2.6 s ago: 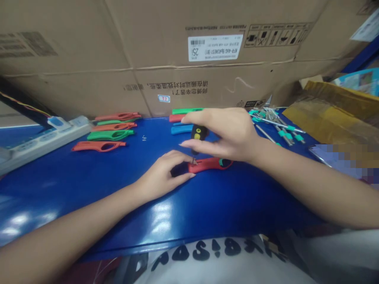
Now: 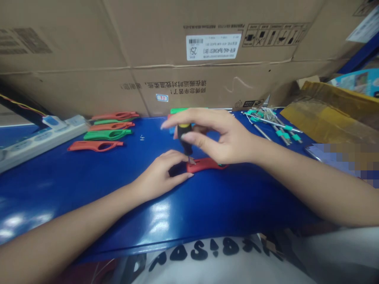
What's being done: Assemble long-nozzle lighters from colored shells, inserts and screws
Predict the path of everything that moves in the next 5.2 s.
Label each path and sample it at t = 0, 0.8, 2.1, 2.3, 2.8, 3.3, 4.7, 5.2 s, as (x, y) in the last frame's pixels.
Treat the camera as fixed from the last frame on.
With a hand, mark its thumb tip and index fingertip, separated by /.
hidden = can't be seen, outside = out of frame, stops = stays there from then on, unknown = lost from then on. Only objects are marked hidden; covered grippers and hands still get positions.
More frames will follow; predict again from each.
black and yellow screwdriver: (186, 139) (191, 145) (185, 140) (187, 142) (187, 139) (187, 140) hidden hidden
red long-nozzle lighter: (207, 164) (205, 165) (207, 165) (206, 167) (207, 164) (210, 168) (196, 121) (196, 121)
left hand: (192, 174)/(194, 165) (193, 174)/(195, 165) (193, 174)/(194, 165) (193, 174)/(195, 163) (193, 174)/(194, 164) (193, 174)/(195, 165) (184, 127)/(187, 123) (186, 128)/(186, 123)
right hand: (189, 136)/(169, 127) (190, 141)/(170, 125) (182, 141)/(170, 135) (176, 151)/(171, 138) (189, 136)/(167, 129) (180, 145)/(168, 136) (252, 135)/(244, 132) (247, 134)/(242, 126)

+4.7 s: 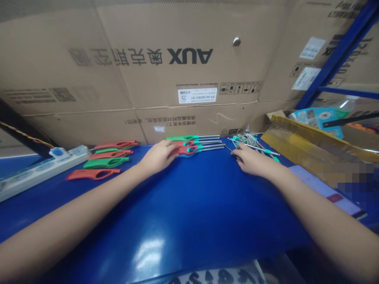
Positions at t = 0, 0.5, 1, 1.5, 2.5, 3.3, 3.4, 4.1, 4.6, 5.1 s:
red lighter shell half: (115, 144) (115, 144) (115, 144) (115, 144) (124, 144) (170, 176) (168, 178) (197, 165) (194, 173) (194, 174)
red lighter shell half: hidden hidden hidden hidden hidden (195, 189) (199, 191) (198, 175) (197, 193) (197, 188)
left hand: (178, 154)/(180, 150) (180, 154)/(180, 150) (178, 154)/(179, 149) (178, 154)/(176, 149) (128, 148)/(124, 149) (195, 194)/(194, 194) (198, 198)/(198, 195) (186, 179)/(185, 163) (189, 179)/(187, 170) (183, 188)/(192, 180)
right hand: (238, 159)/(232, 157) (233, 158)/(229, 151) (225, 162)/(220, 155) (224, 163)/(218, 157) (219, 165)/(210, 158) (202, 193)/(198, 189) (203, 195)/(201, 193) (216, 156)/(214, 159) (212, 182)/(225, 185) (209, 182)/(206, 180)

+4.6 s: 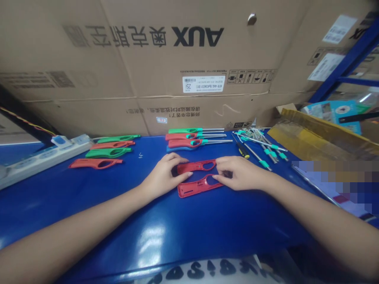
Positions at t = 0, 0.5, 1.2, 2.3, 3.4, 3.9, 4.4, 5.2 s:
red lighter shell half: (197, 166) (197, 167) (197, 166) (188, 163) (180, 165) stops
red lighter shell half: (199, 186) (200, 181) (199, 180) (190, 177) (179, 188) (180, 185) stops
metal nozzle insert with teal collar and wires: hidden hidden hidden (245, 134) (209, 172) (208, 178) stops
left hand: (191, 172)/(189, 163) (185, 181)/(195, 173) (183, 177)/(192, 172) (168, 175)/(176, 172) (175, 191)/(183, 173) (175, 190)/(182, 179) (176, 190)/(181, 179) (177, 190)/(179, 183)
right hand: (215, 176)/(228, 180) (212, 175)/(208, 174) (210, 173)/(209, 171) (243, 136)/(243, 135) (212, 175)/(209, 174) (208, 181)/(207, 180) (210, 180)/(209, 180) (211, 181)/(205, 179)

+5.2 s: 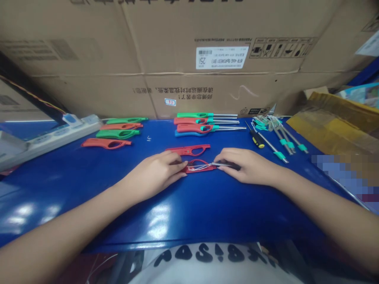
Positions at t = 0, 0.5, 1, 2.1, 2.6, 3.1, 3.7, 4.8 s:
red lighter shell half: (189, 167) (191, 167) (191, 168) (196, 168) (192, 170) (195, 172) stops
metal nozzle insert with teal collar and wires: (219, 164) (216, 165) (214, 169) (213, 171) (208, 172) (234, 168) (235, 168) (257, 167)
left hand: (186, 174)/(187, 167) (187, 172)/(190, 169) (186, 173)/(191, 169) (187, 173)/(198, 167) (186, 174)/(196, 167) (191, 178)/(200, 170) (191, 178)/(198, 170) (193, 181)/(197, 173)
right hand: (221, 168)/(214, 166) (220, 166)/(211, 165) (223, 171)/(216, 168) (220, 172)/(223, 173) (224, 177)/(219, 176) (263, 155)/(279, 153) (268, 158)/(272, 159) (206, 170)/(208, 172)

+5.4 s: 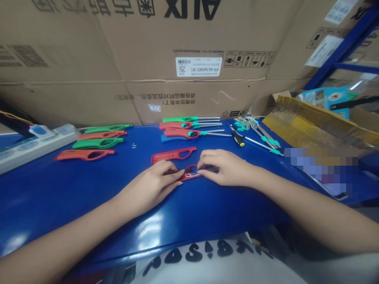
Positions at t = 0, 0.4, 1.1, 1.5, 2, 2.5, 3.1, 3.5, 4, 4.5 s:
metal nozzle insert with teal collar and wires: (200, 173) (203, 173) (201, 174) (198, 177) (197, 176) (197, 176) (200, 173) (201, 174) (198, 176) (210, 171)
left hand: (180, 182)/(187, 173) (178, 182)/(186, 175) (177, 183)/(188, 173) (176, 184)/(189, 179) (176, 185)/(191, 179) (178, 187)/(191, 179) (176, 188)/(191, 180) (177, 189)/(191, 181) (178, 187)/(192, 180) (178, 184)/(190, 176)
right hand: (200, 172)/(198, 172) (199, 176)/(198, 176) (202, 173)/(201, 174) (202, 178)/(199, 179) (199, 177)/(199, 177) (199, 176)/(200, 176) (199, 175)/(200, 175) (200, 175)/(199, 177) (200, 179)/(199, 179) (210, 156)/(207, 159)

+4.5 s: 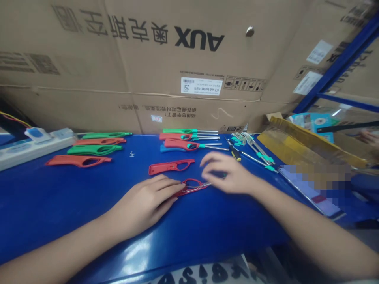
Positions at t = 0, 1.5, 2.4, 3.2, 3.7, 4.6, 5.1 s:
red lighter shell half: (184, 189) (185, 188) (178, 190) (176, 190) (177, 191) (175, 191) (178, 190)
metal nozzle insert with teal collar and wires: (208, 185) (216, 189) (198, 192) (195, 192) (194, 193) (192, 194) (190, 194)
small teal plastic trigger: hidden (202, 171) (190, 186) (188, 187) (186, 189) (185, 190) (188, 189)
right hand: (209, 170)/(206, 172) (206, 174)/(208, 172) (197, 188)/(198, 189) (197, 190)/(197, 192) (198, 191)/(197, 193) (199, 192)/(194, 193) (195, 196)/(191, 191)

